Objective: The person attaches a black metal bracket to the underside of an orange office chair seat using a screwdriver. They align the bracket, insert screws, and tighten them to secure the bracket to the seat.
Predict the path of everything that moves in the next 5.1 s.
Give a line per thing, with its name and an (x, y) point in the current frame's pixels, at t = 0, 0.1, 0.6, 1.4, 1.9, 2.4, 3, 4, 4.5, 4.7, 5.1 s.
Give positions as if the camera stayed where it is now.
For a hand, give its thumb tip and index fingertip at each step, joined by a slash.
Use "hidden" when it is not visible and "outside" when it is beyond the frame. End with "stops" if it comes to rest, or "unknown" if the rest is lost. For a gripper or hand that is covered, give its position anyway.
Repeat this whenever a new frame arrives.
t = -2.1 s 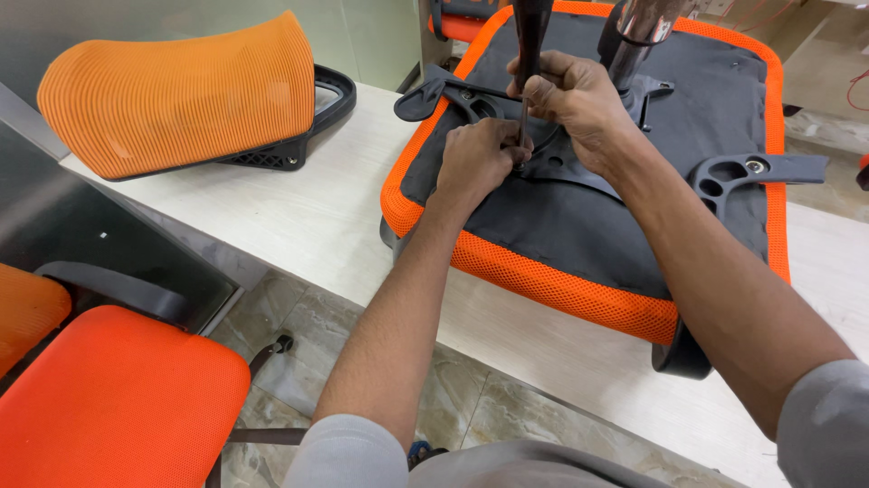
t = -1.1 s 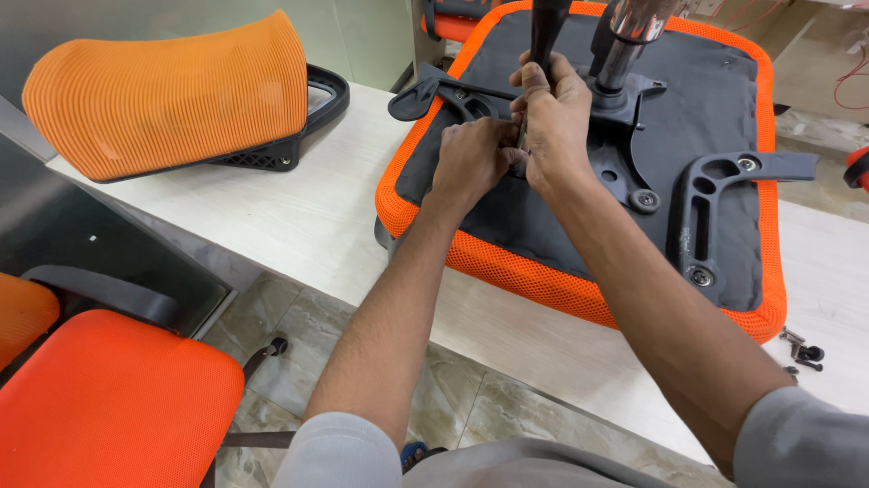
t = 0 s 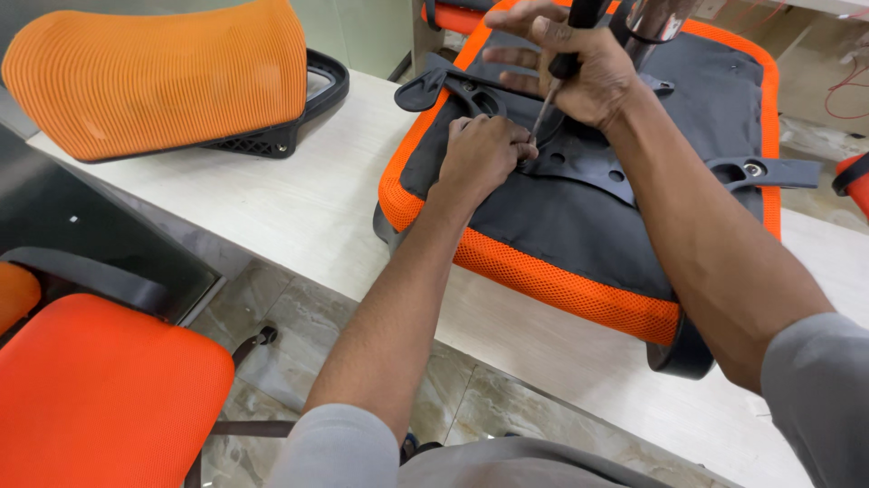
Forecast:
black-handled screwdriver: (566, 60) (555, 66) (572, 37) outside (544, 24) (538, 25) (558, 19) (541, 50) (548, 48) (564, 38) (546, 47)
left hand: (532, 148)/(529, 157) (535, 147)/(529, 155) (534, 145)/(528, 156) (533, 144)/(525, 151) (534, 144)/(528, 146) (529, 144)/(525, 145) (541, 127)/(533, 127) (539, 131)/(535, 128) (539, 134)/(533, 131) (536, 133)/(534, 131) (530, 136)/(531, 140)
right hand: (540, 22)/(521, 27) (538, 20)/(513, 31) outside/(534, 34) outside outside outside outside outside outside outside outside

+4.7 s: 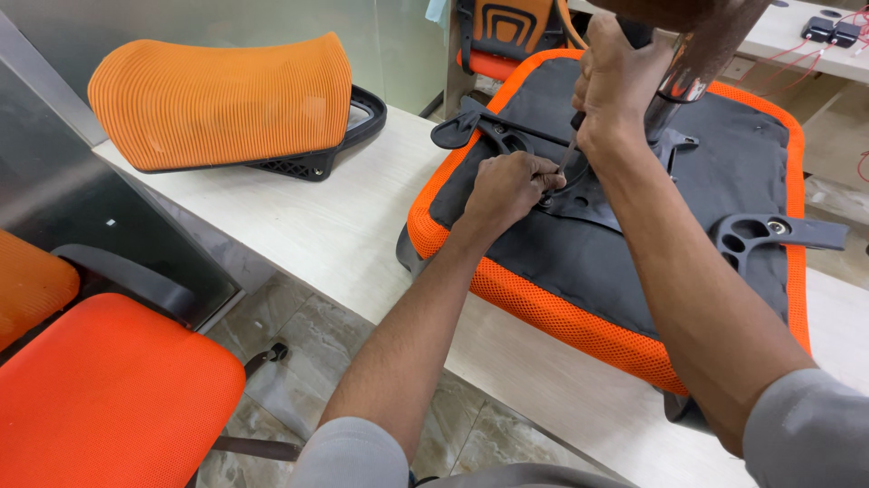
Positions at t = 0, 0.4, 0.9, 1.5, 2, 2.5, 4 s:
black-handled screwdriver: (595, 98) (578, 105) (587, 95) (598, 76) (581, 88) (744, 175) outside
orange chair seat with black bracket and armrests: (622, 192) (622, 192) (622, 192) (622, 192) (622, 192) (622, 192) (595, 195)
metal bracket screw: (546, 202) (545, 202) (553, 199) (554, 199) hidden hidden (639, 214)
left hand: (562, 179)/(560, 176) (556, 180)/(557, 184) (561, 180)/(558, 182) (559, 177)/(557, 182) (563, 195)/(548, 191) (569, 189)/(558, 189) (701, 470)/(695, 455)
right hand: (592, 22)/(600, 45) (583, 12)/(585, 37) (580, 11)/(592, 37) (568, 38)/(579, 59) (527, 77)/(544, 101) (695, 183)/(721, 169) (828, 347)/(786, 342)

